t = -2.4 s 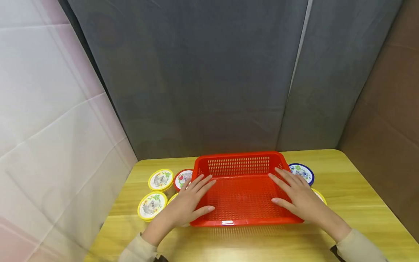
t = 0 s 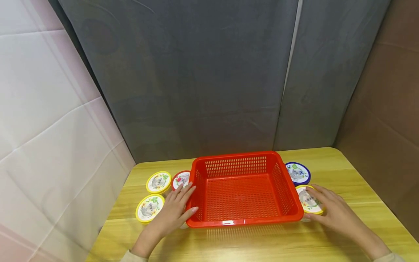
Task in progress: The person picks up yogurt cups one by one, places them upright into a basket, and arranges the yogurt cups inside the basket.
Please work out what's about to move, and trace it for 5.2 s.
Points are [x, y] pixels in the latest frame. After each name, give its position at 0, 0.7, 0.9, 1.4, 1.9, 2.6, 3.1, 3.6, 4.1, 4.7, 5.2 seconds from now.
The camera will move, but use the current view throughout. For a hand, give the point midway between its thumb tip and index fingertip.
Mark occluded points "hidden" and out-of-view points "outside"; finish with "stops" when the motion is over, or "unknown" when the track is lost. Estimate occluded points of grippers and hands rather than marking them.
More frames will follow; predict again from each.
yogurt cup with yellow-rimmed lid: [308, 202] [312, 202] [313, 199] [317, 194] [318, 185] [316, 179] [309, 177] [295, 174] [276, 176] [257, 182] [247, 187]
right hand: [294, 201] [300, 200] [301, 198] [306, 192] [308, 184] [306, 178] [299, 176] [285, 174] [268, 176] [248, 182] [237, 187]

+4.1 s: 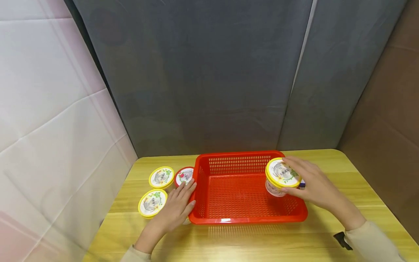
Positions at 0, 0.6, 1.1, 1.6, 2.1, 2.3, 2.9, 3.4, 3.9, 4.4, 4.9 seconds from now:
yogurt cup with yellow-rimmed lid: [282, 175] [262, 181] [252, 185] [242, 189] [233, 192] [231, 192] [226, 194] [220, 197] [217, 197] [214, 199] [214, 201]
right hand: [272, 175] [251, 181] [240, 186] [231, 190] [221, 192] [219, 192] [215, 191] [209, 195] [207, 194] [205, 196] [204, 198]

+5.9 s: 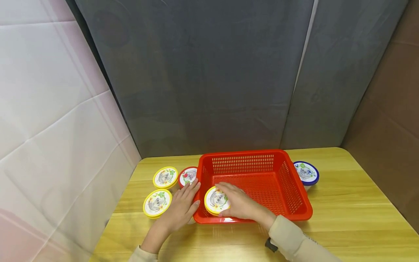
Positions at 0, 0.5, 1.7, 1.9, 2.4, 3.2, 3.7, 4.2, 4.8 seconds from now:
right hand: [208, 198] [208, 199] [209, 196] [210, 196] [220, 195] [238, 191] [245, 188] [251, 185] [259, 183]

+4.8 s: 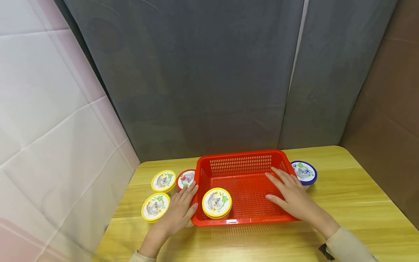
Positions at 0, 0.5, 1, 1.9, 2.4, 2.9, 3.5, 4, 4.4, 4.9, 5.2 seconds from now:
right hand: [256, 184] [263, 182] [269, 176] [279, 171] [285, 168] [290, 168] [290, 171] [290, 172] [290, 173] [291, 173] [296, 170]

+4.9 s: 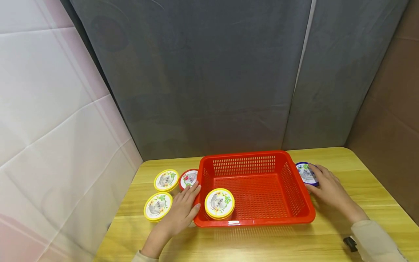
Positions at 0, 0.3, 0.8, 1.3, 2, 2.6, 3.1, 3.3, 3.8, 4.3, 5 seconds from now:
yogurt cup with blue-rimmed lid: [306, 175] [310, 173] [317, 173] [319, 169] [321, 163] [318, 161] [313, 162] [310, 161] [301, 162] [292, 164] [280, 169]
right hand: [295, 174] [300, 171] [307, 169] [310, 166] [312, 159] [310, 157] [304, 159] [301, 158] [292, 160] [282, 162] [270, 168]

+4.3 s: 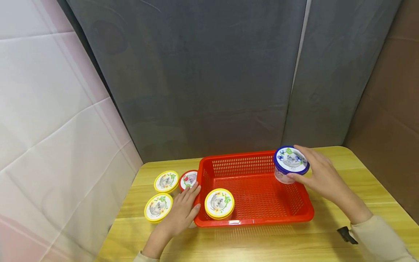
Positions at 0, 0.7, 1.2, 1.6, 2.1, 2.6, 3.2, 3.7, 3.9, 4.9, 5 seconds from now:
yogurt cup with blue-rimmed lid: [290, 163] [278, 168] [273, 172] [268, 176] [263, 180] [258, 183] [253, 188] [252, 192] [251, 193] [250, 198] [250, 198]
right hand: [281, 162] [269, 167] [263, 172] [259, 175] [253, 179] [249, 183] [243, 189] [240, 192] [240, 193] [239, 198] [239, 198]

